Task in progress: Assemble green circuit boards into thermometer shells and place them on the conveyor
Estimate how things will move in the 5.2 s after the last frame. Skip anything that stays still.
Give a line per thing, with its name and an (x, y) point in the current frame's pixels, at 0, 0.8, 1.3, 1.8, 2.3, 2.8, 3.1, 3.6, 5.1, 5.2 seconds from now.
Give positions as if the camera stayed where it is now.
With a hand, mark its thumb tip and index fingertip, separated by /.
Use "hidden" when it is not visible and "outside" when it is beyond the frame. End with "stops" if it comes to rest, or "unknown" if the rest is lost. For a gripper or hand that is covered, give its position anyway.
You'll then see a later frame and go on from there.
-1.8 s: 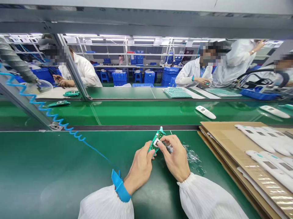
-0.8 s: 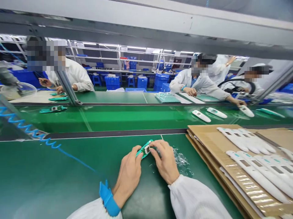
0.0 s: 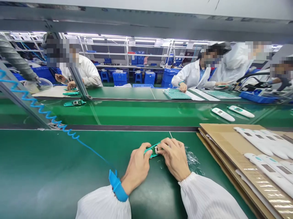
green thermometer body with circuit board: (154, 150) (140, 134) (142, 134) (138, 135) (140, 135) (155, 142) (157, 143) (159, 144) (154, 147) (154, 148)
white thermometer shell cover: (270, 170) (270, 170) (266, 161) (153, 144) (155, 150) (160, 142) (156, 148) (158, 149) (153, 148) (153, 150)
left hand: (151, 150)/(153, 147) (145, 137)/(140, 136) (148, 141)/(145, 141) (146, 138)/(143, 144) (142, 137)/(144, 142) (152, 148)/(154, 139) (158, 156)/(156, 145) (158, 153)/(154, 146) (158, 151)/(154, 159) (151, 144)/(155, 160)
right hand: (158, 146)/(159, 150) (209, 149)/(208, 147) (246, 156)/(253, 161) (158, 136)/(155, 130) (161, 145)/(155, 134) (156, 144)/(153, 136) (160, 140)/(154, 136) (162, 141)/(157, 137) (161, 139)/(153, 139) (159, 140)/(150, 139)

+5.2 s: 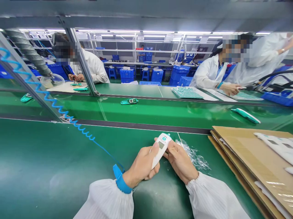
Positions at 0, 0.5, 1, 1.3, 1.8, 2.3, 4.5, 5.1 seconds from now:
green thermometer body with circuit board: (161, 148) (154, 119) (241, 112) stops
white thermometer shell cover: (160, 150) (154, 117) (242, 110) stops
green thermometer body with circuit board: (130, 102) (130, 102) (130, 102) (131, 104) (120, 122) (148, 141) (146, 142) (160, 136)
white thermometer shell cover: hidden hidden hidden hidden hidden hidden (217, 150) (160, 143)
left hand: (158, 144)/(162, 161) (143, 138)/(145, 136) (141, 138)/(145, 138) (142, 138)/(145, 138) (147, 136)/(150, 136) (152, 142)/(155, 140) (159, 143)/(159, 145) (155, 142)/(155, 134)
right hand: (167, 140)/(157, 138) (159, 119)/(158, 120) (146, 104)/(144, 101) (141, 108)/(138, 106) (147, 117)/(150, 117) (161, 139)/(161, 136) (212, 140)/(212, 146) (159, 138)/(158, 133)

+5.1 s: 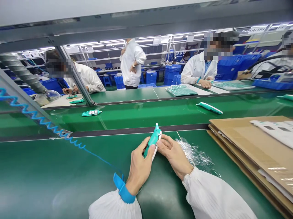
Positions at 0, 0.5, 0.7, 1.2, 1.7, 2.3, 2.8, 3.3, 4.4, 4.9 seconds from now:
green thermometer body with circuit board: (153, 141) (159, 141) (163, 144) (159, 145) (152, 140) (138, 113) (157, 111) stops
white thermometer shell cover: (157, 146) (162, 146) (164, 148) (159, 147) (152, 142) (138, 112) (157, 110) stops
green thermometer body with circuit board: (92, 113) (92, 113) (92, 113) (92, 113) (92, 113) (92, 113) (122, 109) (131, 113) (132, 134) (143, 144)
white thermometer shell cover: hidden hidden hidden hidden hidden hidden hidden hidden (286, 136) (276, 130)
left hand: (155, 144)/(154, 136) (161, 151)/(159, 138) (161, 153)/(159, 142) (163, 152)/(159, 147) (154, 145)/(153, 142) (134, 115)/(131, 115) (117, 112)/(113, 109) (128, 114)/(126, 115) (139, 136)/(138, 138) (149, 141)/(150, 140)
right hand: (158, 140)/(157, 135) (163, 138)/(160, 133) (170, 134)/(162, 134) (167, 137)/(158, 137) (161, 142)/(158, 137) (163, 144)/(161, 141) (162, 142)/(160, 141) (162, 141)/(160, 141) (183, 146)/(178, 143) (275, 130)/(270, 126)

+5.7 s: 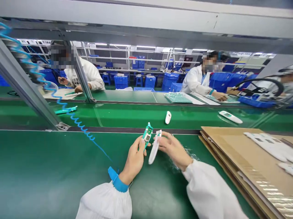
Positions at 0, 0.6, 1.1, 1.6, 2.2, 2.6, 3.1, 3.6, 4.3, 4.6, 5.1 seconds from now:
green thermometer body with circuit board: (146, 136) (155, 142) (154, 144) (157, 145) (154, 144) (155, 143) (153, 147) (156, 145) (161, 115) (160, 117) (173, 118)
white thermometer shell cover: (155, 147) (158, 145) (155, 148) (157, 149) (155, 148) (156, 147) (154, 149) (160, 148) (161, 123) (162, 117) (175, 118)
left hand: (146, 138)/(149, 137) (156, 150)/(156, 139) (157, 153)/(155, 144) (157, 152)/(158, 146) (156, 148)/(156, 145) (153, 149)/(153, 146) (159, 151)/(155, 150) (162, 150)/(162, 154) (156, 147)/(154, 148) (156, 147)/(153, 148) (155, 146)/(152, 147)
right hand: (159, 136)/(158, 133) (160, 140)/(155, 136) (164, 137)/(158, 137) (166, 138)/(160, 139) (163, 139)/(156, 134) (164, 139)/(157, 135) (162, 141)/(154, 140) (162, 139)/(156, 143) (155, 119)/(156, 114) (160, 123)/(158, 120) (175, 144)/(179, 147)

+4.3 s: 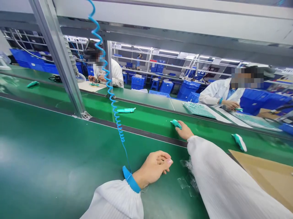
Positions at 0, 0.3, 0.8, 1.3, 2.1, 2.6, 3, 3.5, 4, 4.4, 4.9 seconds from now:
green thermometer body with circuit board: (176, 124) (175, 126) (190, 130) stops
white thermometer shell cover: (176, 133) (177, 126) (193, 130) stops
green thermometer body with circuit board: (125, 110) (125, 110) (125, 110) (125, 110) (156, 112) (195, 152) (195, 154) (199, 156) (204, 160) (192, 156) (187, 152)
left hand: (176, 159)/(171, 159) (176, 159)/(170, 158) (173, 157)/(168, 157) (151, 149)/(153, 147) (153, 117)/(149, 115) (168, 149)/(163, 147) (169, 156)/(168, 152) (172, 165)/(173, 156) (171, 167)/(176, 160) (170, 162)/(171, 155) (166, 157)/(167, 154)
right hand: (172, 127)/(173, 122) (178, 133)/(175, 129) (196, 161)/(199, 166) (167, 161)/(164, 154) (167, 159)/(163, 155) (175, 156)/(172, 152) (172, 161)/(173, 165) (177, 158)/(174, 160) (181, 159)/(179, 161) (184, 159)/(182, 159) (182, 161)/(178, 167)

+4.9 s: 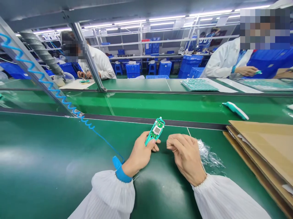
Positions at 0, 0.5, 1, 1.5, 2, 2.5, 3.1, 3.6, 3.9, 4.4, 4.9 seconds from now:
green thermometer body with circuit board: (155, 132) (162, 135) (165, 137) (165, 137) (166, 143) (145, 128) (151, 130) (154, 132) (151, 130) (159, 134) (163, 136)
white thermometer shell cover: hidden hidden hidden hidden hidden hidden outside outside (196, 132) (166, 135) (163, 141)
left hand: (157, 140)/(158, 137) (159, 145)/(162, 139) (160, 145)/(163, 139) (159, 145)/(163, 139) (162, 149)/(165, 142) (153, 135)/(154, 132) (155, 133)/(154, 132) (158, 135)/(158, 136) (150, 128)/(155, 135) (160, 139)/(159, 132) (164, 145)/(161, 137)
right hand: (173, 141)/(169, 148) (172, 139)/(173, 144) (174, 138)/(175, 143) (174, 138)/(174, 143) (176, 139)/(173, 144) (194, 138)/(195, 140) (276, 163)/(269, 165) (284, 123)/outside (189, 122)/(191, 128) (163, 135)/(164, 128) (174, 129)/(166, 129)

